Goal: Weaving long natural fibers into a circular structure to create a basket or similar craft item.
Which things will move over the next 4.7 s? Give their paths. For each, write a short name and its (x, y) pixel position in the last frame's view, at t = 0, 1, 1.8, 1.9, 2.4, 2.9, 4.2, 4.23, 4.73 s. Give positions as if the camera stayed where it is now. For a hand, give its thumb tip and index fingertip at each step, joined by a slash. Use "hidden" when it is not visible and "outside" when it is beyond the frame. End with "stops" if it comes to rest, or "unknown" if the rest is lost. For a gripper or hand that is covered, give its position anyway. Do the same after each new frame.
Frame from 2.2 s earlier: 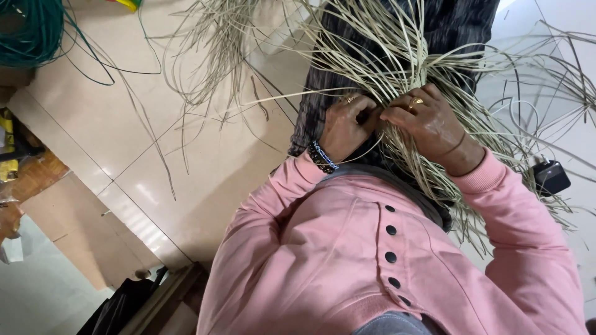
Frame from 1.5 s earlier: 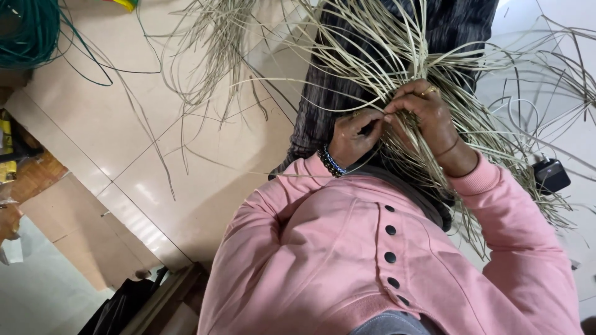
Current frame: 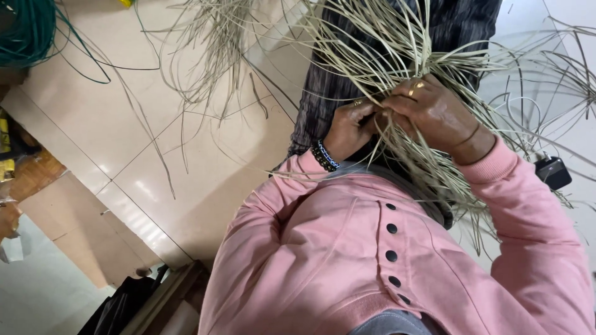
left hand: (379, 114)/(386, 108) (379, 104)/(387, 98) (377, 108)/(386, 107) (383, 111)/(387, 107) (376, 106)/(382, 109) (394, 119)/(389, 104) (390, 122)/(390, 104) (388, 122)/(388, 105) (384, 90)/(380, 94)
right hand: (391, 109)/(388, 103) (399, 120)/(393, 118) (403, 118)/(396, 120) (405, 113)/(398, 117) (398, 112)/(393, 111) (391, 98)/(387, 94) (392, 109)/(393, 106) (392, 109)/(393, 105) (375, 146)/(375, 108)

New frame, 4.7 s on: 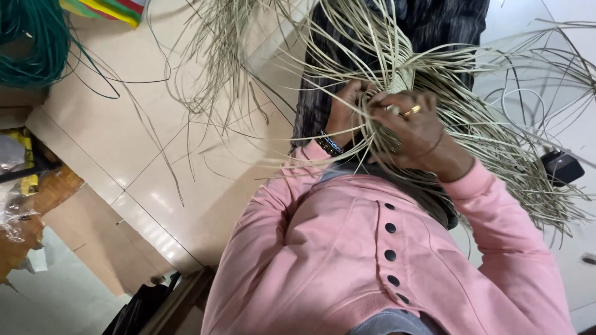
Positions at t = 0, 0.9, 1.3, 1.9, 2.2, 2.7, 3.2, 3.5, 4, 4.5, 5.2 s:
left hand: (378, 95)/(375, 99) (375, 91)/(371, 95) outside (372, 130)/(374, 120) (370, 113)/(376, 104) (376, 121)/(378, 104) (390, 92)/(371, 65) (381, 93)/(362, 70) (351, 133)/(354, 121) (370, 112)/(366, 115) (374, 115)/(378, 109)
right hand: (372, 150)/(368, 113) (513, 200)/(509, 206) (506, 203)/(504, 209) (453, 138)/(456, 131) (396, 103)/(394, 96) (392, 109)/(394, 99) (368, 131)/(379, 126) (305, 242)/(303, 237) (408, 105)/(406, 131) (390, 123)/(397, 143) (407, 114)/(389, 99)

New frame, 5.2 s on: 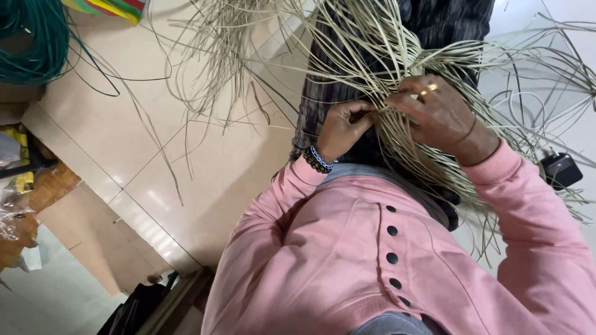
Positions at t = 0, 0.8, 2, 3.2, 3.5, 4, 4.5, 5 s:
right hand: (408, 113)/(390, 98) (385, 124)/(382, 123) (389, 121)/(384, 118) (385, 116)/(387, 108) (392, 119)/(390, 122) (392, 121)/(387, 119) (378, 110)/(378, 102) (384, 112)/(377, 108)

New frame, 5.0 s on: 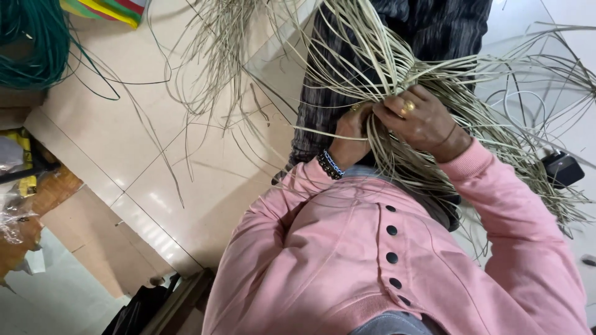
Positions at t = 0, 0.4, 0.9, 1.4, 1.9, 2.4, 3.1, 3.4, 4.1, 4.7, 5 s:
partly woven basket with long fibers: (397, 86) (394, 88) (394, 88) (395, 91) (395, 95) (396, 98) (379, 97) (384, 97) (395, 97) (398, 98) (405, 93)
left hand: (384, 116)/(380, 112) (376, 111)/(373, 106) (371, 107)/(373, 102) (385, 119)/(377, 103) (377, 111)/(373, 104) (344, 110)/(355, 103) (350, 95)/(348, 90) (362, 104)/(351, 93) (320, 38)/(318, 47) (353, 133)/(358, 116) (384, 116)/(377, 132)
right hand: (383, 114)/(376, 109) (380, 114)/(379, 103) (386, 117)/(382, 118) (389, 108)/(384, 107) (389, 123)/(389, 117) (361, 165)/(363, 139) (520, 218)/(522, 210) (556, 203)/(549, 208) (374, 142)/(391, 150) (377, 144)/(391, 151) (378, 147)/(385, 144)

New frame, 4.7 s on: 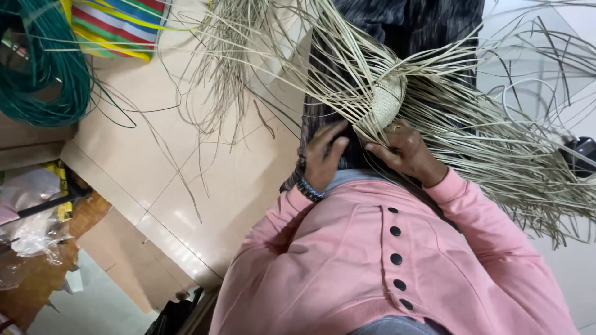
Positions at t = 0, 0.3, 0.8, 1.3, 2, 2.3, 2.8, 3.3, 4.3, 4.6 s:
partly woven basket with long fibers: (384, 100) (390, 95) (388, 89) (388, 89) (392, 94) (391, 88) (388, 91) (390, 91) (390, 85) (390, 84)
left hand: (344, 138)/(347, 122) (373, 119)/(369, 135) (367, 111)/(364, 104) (375, 109)/(367, 103) (362, 98)/(354, 85) (341, 143)/(348, 149) (357, 111)/(360, 116) (361, 111)/(363, 114) (365, 112)/(361, 104) (356, 112)/(365, 123)
right hand: (369, 147)/(384, 152) (371, 150)/(378, 146) (371, 113)/(363, 106) (378, 112)/(377, 103) (328, 175)/(309, 160) (395, 103)/(394, 120) (383, 112)/(385, 125) (429, 94)/(403, 111) (367, 107)/(365, 112) (382, 109)/(372, 119)

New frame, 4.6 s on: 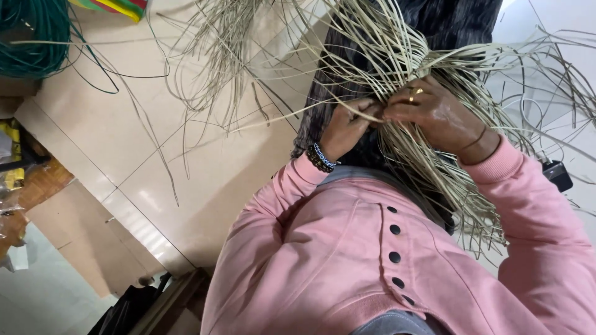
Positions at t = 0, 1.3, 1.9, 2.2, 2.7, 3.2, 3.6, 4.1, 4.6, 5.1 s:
partly woven basket with long fibers: (412, 82) (413, 85) (409, 87) (408, 84) (409, 86) (411, 91) (409, 86) (405, 93) (407, 88) (404, 92)
left hand: (372, 107)/(379, 119) (383, 114)/(391, 109) (376, 109)/(383, 104) (381, 117)/(387, 109) (385, 116)/(392, 107) (383, 110)/(388, 106) (391, 123)/(390, 111) (382, 109)/(384, 105) (384, 123)/(388, 111) (384, 106)/(387, 105)
right hand: (399, 107)/(387, 115) (394, 109)/(388, 106) (394, 122)/(388, 119) (388, 97)/(385, 91) (395, 112)/(391, 107) (401, 122)/(399, 127) (390, 109)/(387, 104) (403, 121)/(399, 125) (399, 109)/(391, 99) (408, 116)/(397, 113)

